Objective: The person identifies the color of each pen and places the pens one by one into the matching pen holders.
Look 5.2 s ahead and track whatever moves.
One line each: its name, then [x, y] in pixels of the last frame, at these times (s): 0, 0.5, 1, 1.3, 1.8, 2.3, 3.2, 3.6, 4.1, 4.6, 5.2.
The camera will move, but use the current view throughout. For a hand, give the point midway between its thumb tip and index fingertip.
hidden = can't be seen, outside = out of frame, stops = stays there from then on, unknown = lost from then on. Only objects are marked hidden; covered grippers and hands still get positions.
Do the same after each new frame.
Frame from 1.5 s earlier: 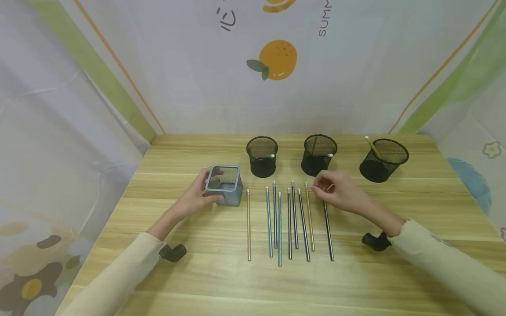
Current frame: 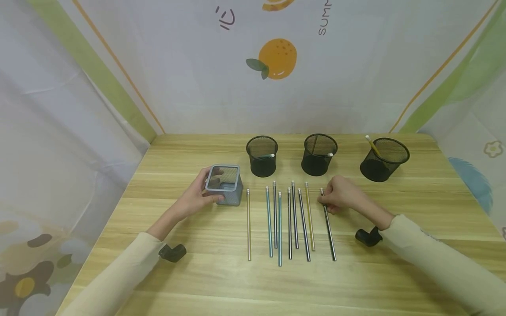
black pencil with white eraser: [328, 224] [328, 224] [329, 224] [328, 220] [324, 213] [311, 203] [311, 179] [314, 172] [324, 154] [342, 128] [345, 132]
right hand: [321, 203] [321, 203] [320, 202] [320, 197] [316, 189] [304, 180] [309, 162] [315, 156] [328, 140] [351, 115] [353, 118]

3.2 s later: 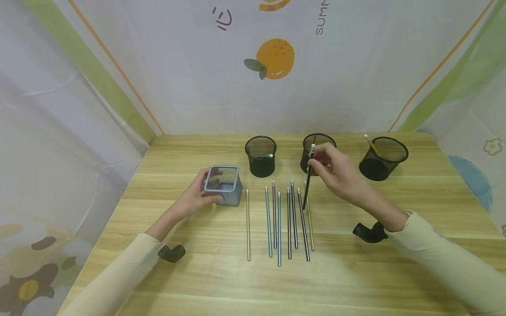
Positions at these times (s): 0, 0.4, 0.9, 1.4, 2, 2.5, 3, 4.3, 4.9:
black pencil with white eraser: [308, 178] [312, 171] [322, 153] [340, 128] [343, 132] [334, 144] hidden hidden hidden
right hand: [307, 161] [313, 156] [326, 139] [348, 114] [351, 117] [341, 131] [351, 126] [341, 151] [335, 167]

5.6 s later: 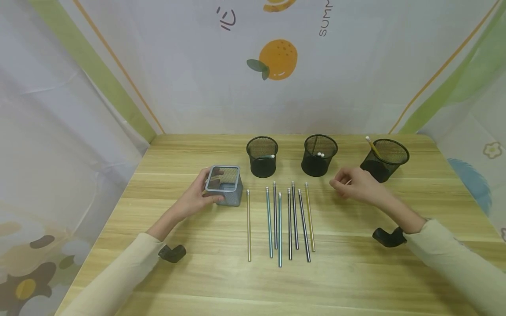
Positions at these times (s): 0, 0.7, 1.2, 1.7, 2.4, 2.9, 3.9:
right hand: [329, 186] [322, 190] [315, 191] [306, 193] [306, 198] [306, 198] [302, 187]

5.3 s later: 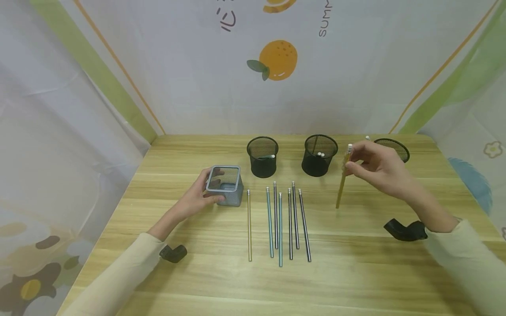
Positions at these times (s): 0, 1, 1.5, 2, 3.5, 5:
yellow pencil with white eraser: [344, 177] [407, 128] [414, 131] [394, 144] hidden hidden
right hand: [344, 164] [420, 116] [424, 121] [398, 139] [364, 151] [332, 175]

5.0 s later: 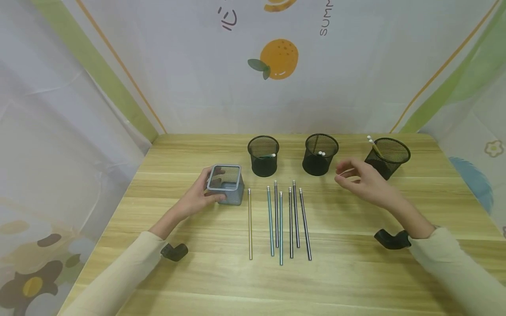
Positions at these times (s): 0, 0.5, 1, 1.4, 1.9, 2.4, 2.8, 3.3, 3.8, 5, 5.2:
dark blue pencil with white eraser: [306, 224] [306, 224] [306, 224] [306, 224] [308, 224] [312, 224] [317, 226] [321, 222] [324, 219] [317, 210] [315, 208]
right hand: [333, 175] [316, 187] [304, 195] [300, 204] [303, 205] [305, 205] [307, 207] [309, 201] [312, 197] [310, 188] [310, 186]

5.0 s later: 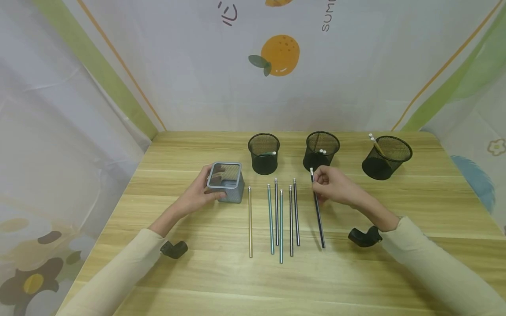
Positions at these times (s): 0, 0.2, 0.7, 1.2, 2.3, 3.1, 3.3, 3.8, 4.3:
dark blue pencil with white eraser: [318, 209] [315, 206] [307, 197] [300, 176] [274, 167] [270, 161] [273, 156] [270, 150] [264, 151]
right hand: [311, 186] [311, 184] [306, 176] [308, 161] [281, 158] [276, 151] [280, 146] [277, 140] [271, 140]

